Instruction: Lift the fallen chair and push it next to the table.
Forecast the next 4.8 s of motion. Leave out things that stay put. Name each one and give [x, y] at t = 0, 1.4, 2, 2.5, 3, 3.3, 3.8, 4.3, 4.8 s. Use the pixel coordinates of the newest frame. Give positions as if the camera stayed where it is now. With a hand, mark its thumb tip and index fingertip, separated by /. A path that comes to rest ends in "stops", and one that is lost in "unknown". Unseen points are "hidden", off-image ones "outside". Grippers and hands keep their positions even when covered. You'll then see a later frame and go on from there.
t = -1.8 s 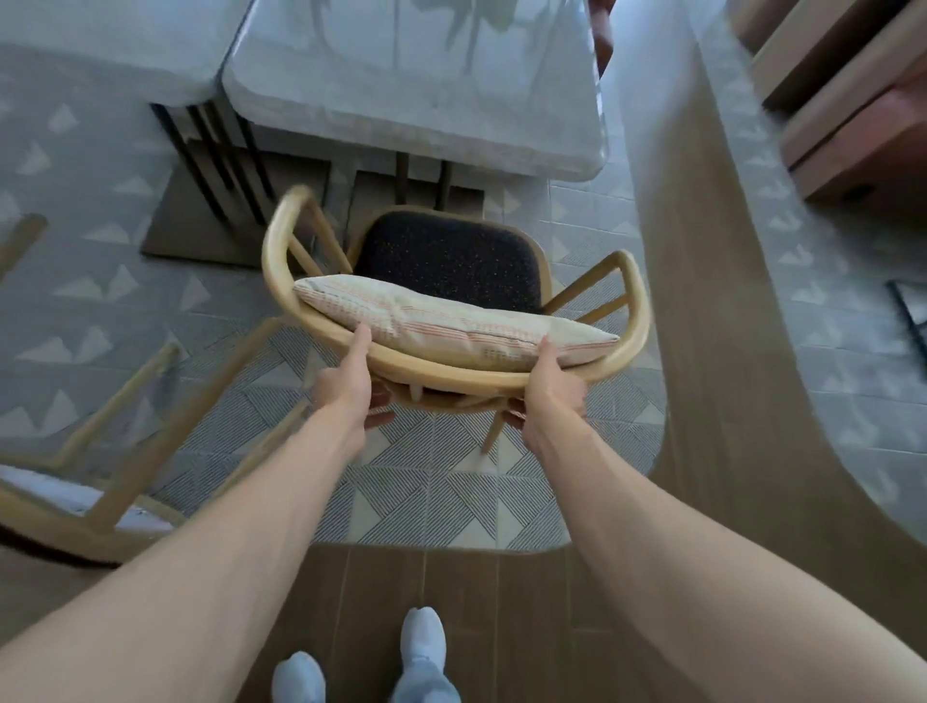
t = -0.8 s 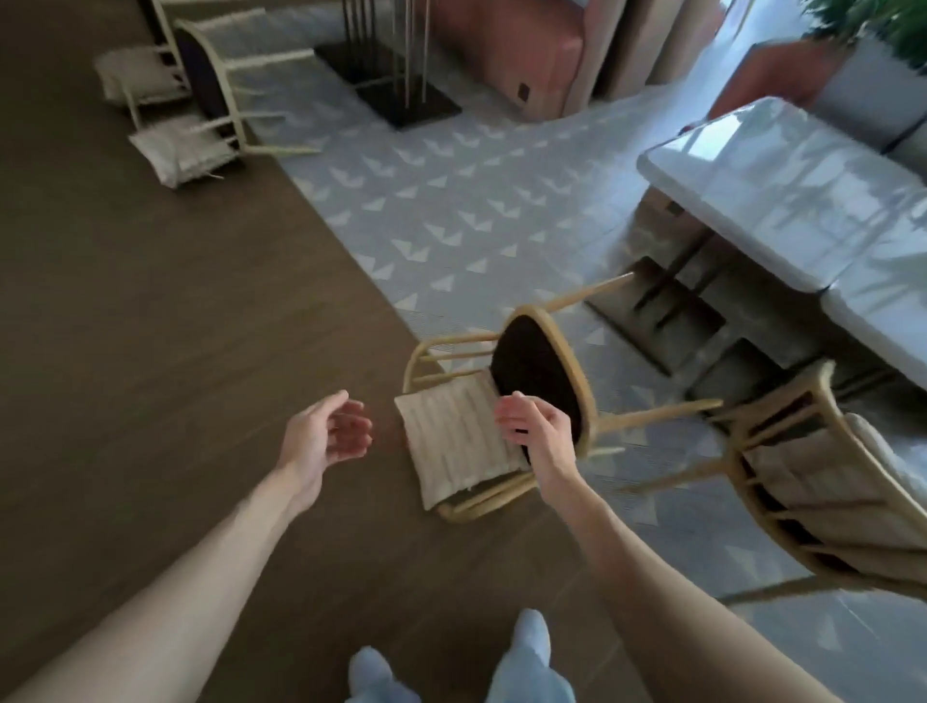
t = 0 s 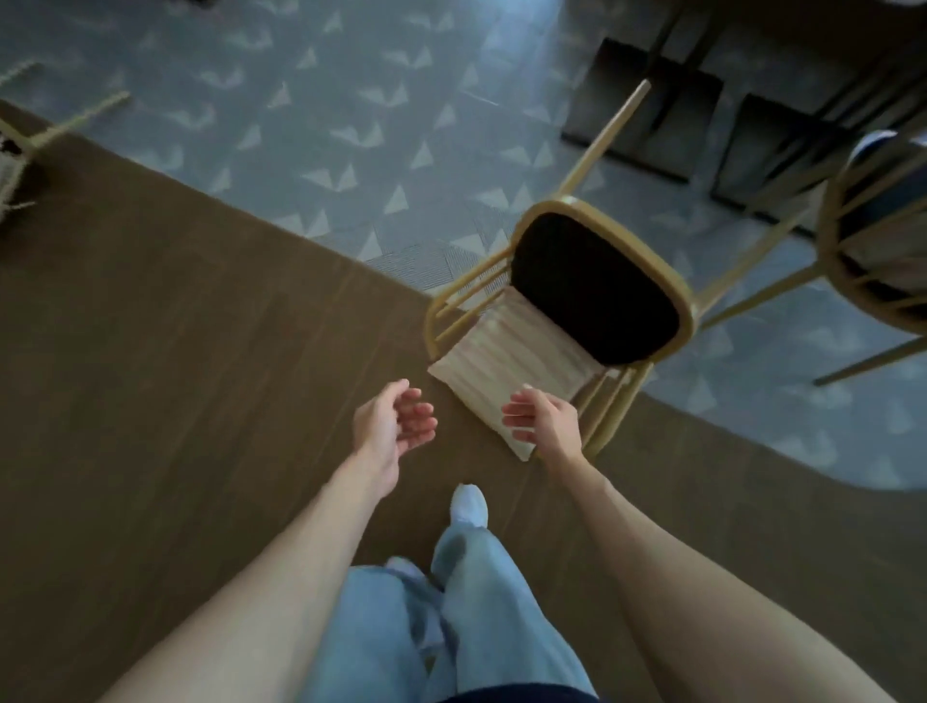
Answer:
wooden armchair with striped cushion: [565, 319] [525, 358] [564, 324] [639, 239] [659, 189] [653, 195] [654, 172] [654, 172] hidden
left hand: [406, 387]/[421, 399] [461, 375]/[462, 376] [462, 368]/[457, 375] [576, 216]/[538, 234] [645, 135]/[621, 156] [645, 131]/[619, 152] outside/[654, 21] outside outside
right hand: [526, 392]/[510, 404] [510, 429]/[513, 428] [545, 441]/[546, 462] [684, 305]/[679, 345] [769, 211]/[763, 250] [773, 203]/[769, 244] [684, 54]/[637, 105] outside outside

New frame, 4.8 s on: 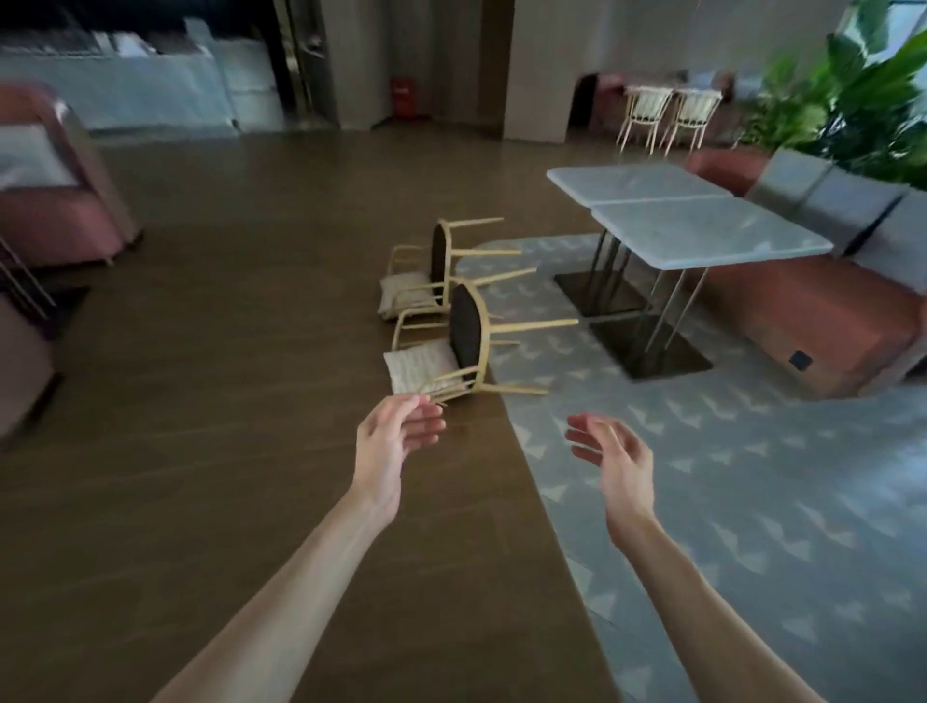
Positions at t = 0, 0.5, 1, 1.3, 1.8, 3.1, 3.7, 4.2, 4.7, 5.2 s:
wooden armchair with striped cushion: [456, 348] [456, 348] [456, 348] [456, 348] [456, 348] [435, 389] [436, 377] [441, 334] [480, 315] [528, 314]
left hand: [412, 400]/[430, 403] [331, 271]/[341, 271] [296, 226]/[304, 232] [322, 220]/[327, 224] [365, 241]/[366, 248] [395, 361]/[399, 370] [381, 349]/[386, 354] [375, 295]/[372, 303] [421, 249]/[415, 256] [472, 234]/[464, 238]
right hand: [593, 425]/[573, 424] [457, 275]/[448, 274] [387, 234]/[382, 232] [405, 241]/[399, 238] [398, 274]/[395, 277] [400, 385]/[400, 398] [385, 372]/[386, 383] [376, 314]/[370, 329] [426, 272]/[416, 296] [483, 260]/[476, 279]

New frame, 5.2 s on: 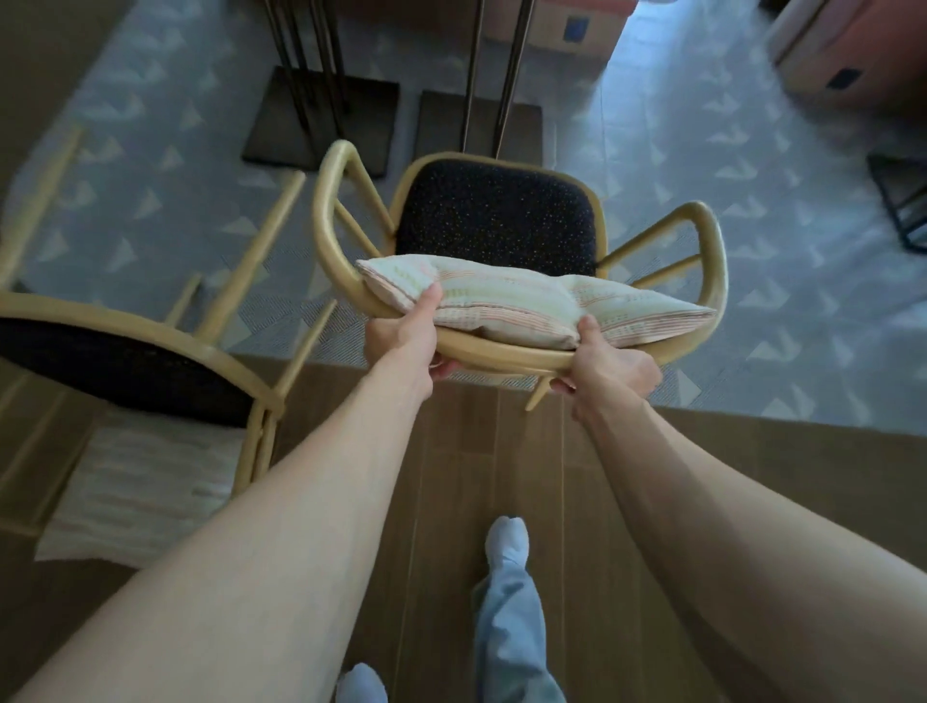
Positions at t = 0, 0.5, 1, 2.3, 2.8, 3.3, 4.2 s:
wooden armchair with striped cushion: [510, 275] [503, 258] [527, 263] stops
wooden armchair with striped cushion: [138, 413] [138, 413] [138, 413] [138, 413] [138, 413] [182, 480] outside
left hand: [441, 280]/[423, 316] [451, 220]/[436, 255] [104, 224]/[169, 269] outside outside [63, 565]/[76, 543] outside
right hand: [581, 312]/[597, 360] [587, 258]/[609, 309] [293, 190]/[282, 220] outside outside/[31, 625] [172, 573]/[173, 574] outside

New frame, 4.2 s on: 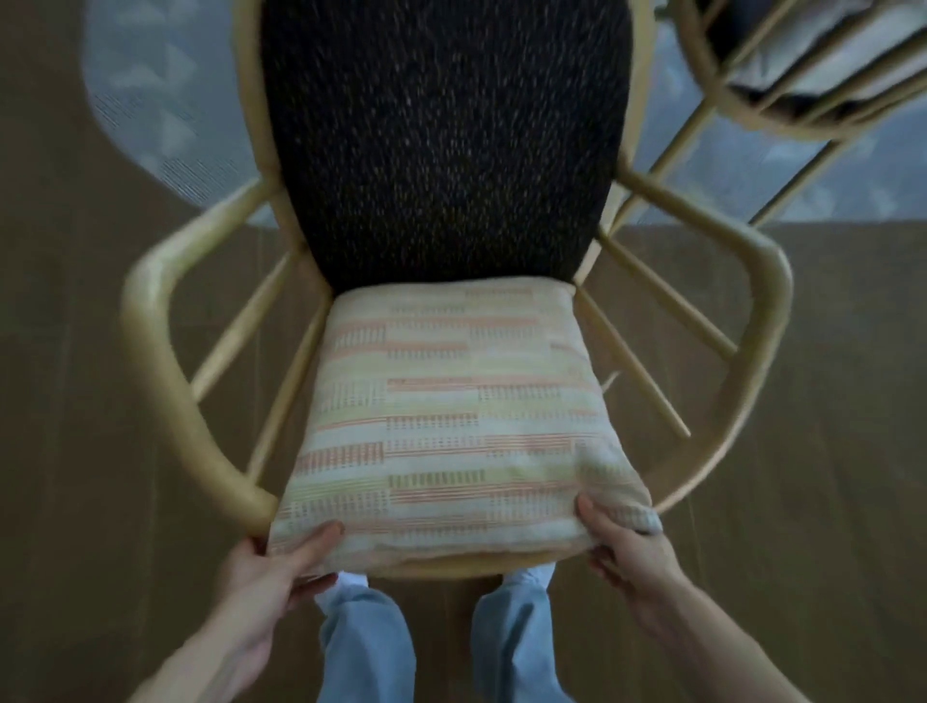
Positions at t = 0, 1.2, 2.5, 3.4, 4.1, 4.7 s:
wooden armchair with striped cushion: [452, 304] [446, 46] [441, 69] [441, 69] [441, 69] [445, 96]
left hand: [338, 547]/[323, 528] outside unknown
right hand: [572, 506]/[579, 513] outside unknown

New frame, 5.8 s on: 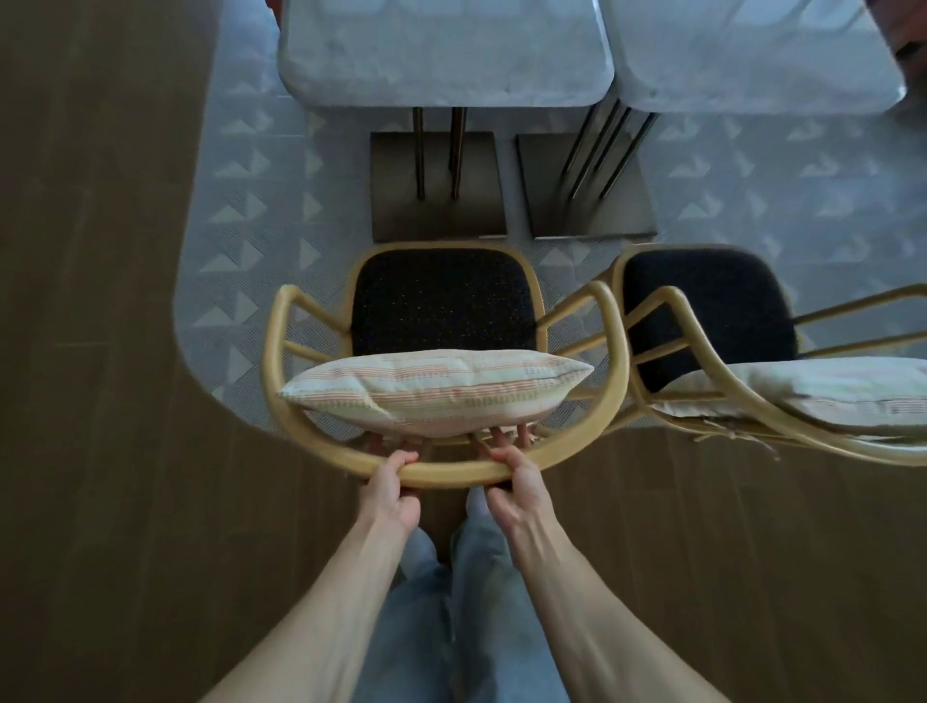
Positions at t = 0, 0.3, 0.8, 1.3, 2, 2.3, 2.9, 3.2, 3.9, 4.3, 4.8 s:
wooden armchair with striped cushion: [746, 362] [746, 362] [746, 362] [746, 362] [746, 362] [746, 362] [746, 362] [746, 362] [750, 363] [743, 346] [714, 278]
wooden armchair with striped cushion: [445, 362] [437, 320] [451, 290] [452, 292] [438, 290] stops
left hand: [421, 456]/[409, 448] [419, 390]/[407, 387] [436, 344]/[429, 342] [433, 344]/[425, 348] [652, 350]/[654, 351] [849, 400]/[855, 405] outside/[876, 433] [900, 422]/[848, 438] [904, 436]/[833, 456] [872, 417]/[812, 427] [803, 336]/[769, 348]
right hand: [484, 457]/[510, 421] [477, 387]/[501, 357] [492, 336]/[516, 313] [491, 339]/[513, 318] [771, 352]/[729, 350] outside outside outside outside outside/[902, 411] [864, 335]/[853, 329]

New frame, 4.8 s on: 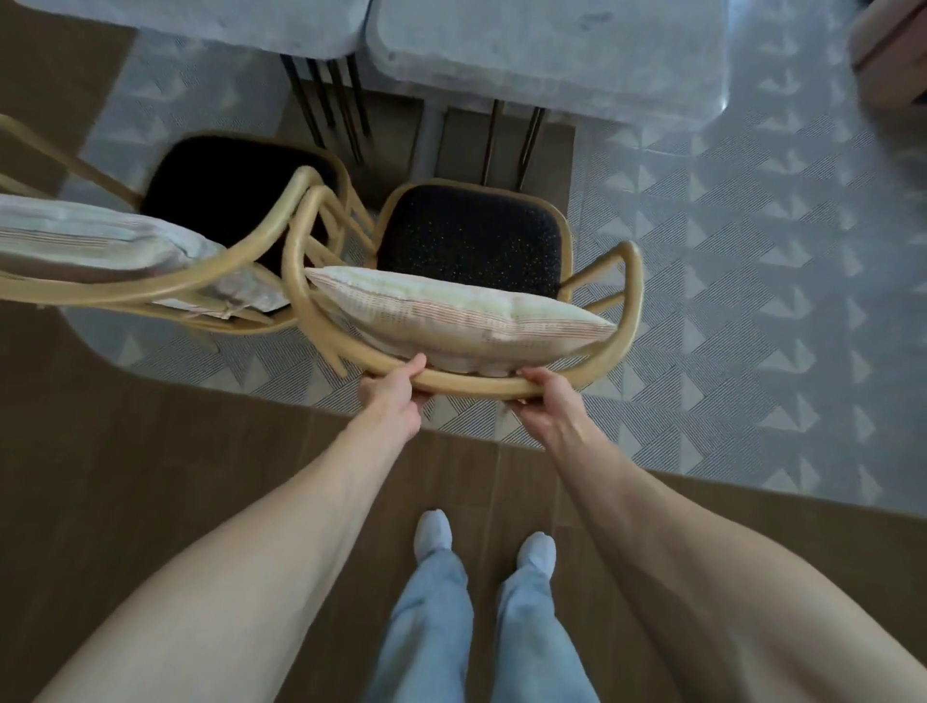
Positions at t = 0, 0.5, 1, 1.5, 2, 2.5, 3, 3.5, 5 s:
left hand: [430, 362]/[398, 367] [408, 345]/[401, 349] [417, 333]/[407, 338] [460, 352]/[476, 361] unknown
right hand: [515, 379]/[522, 370] [503, 362]/[508, 364] [508, 351]/[516, 355] [561, 359]/[544, 363] unknown

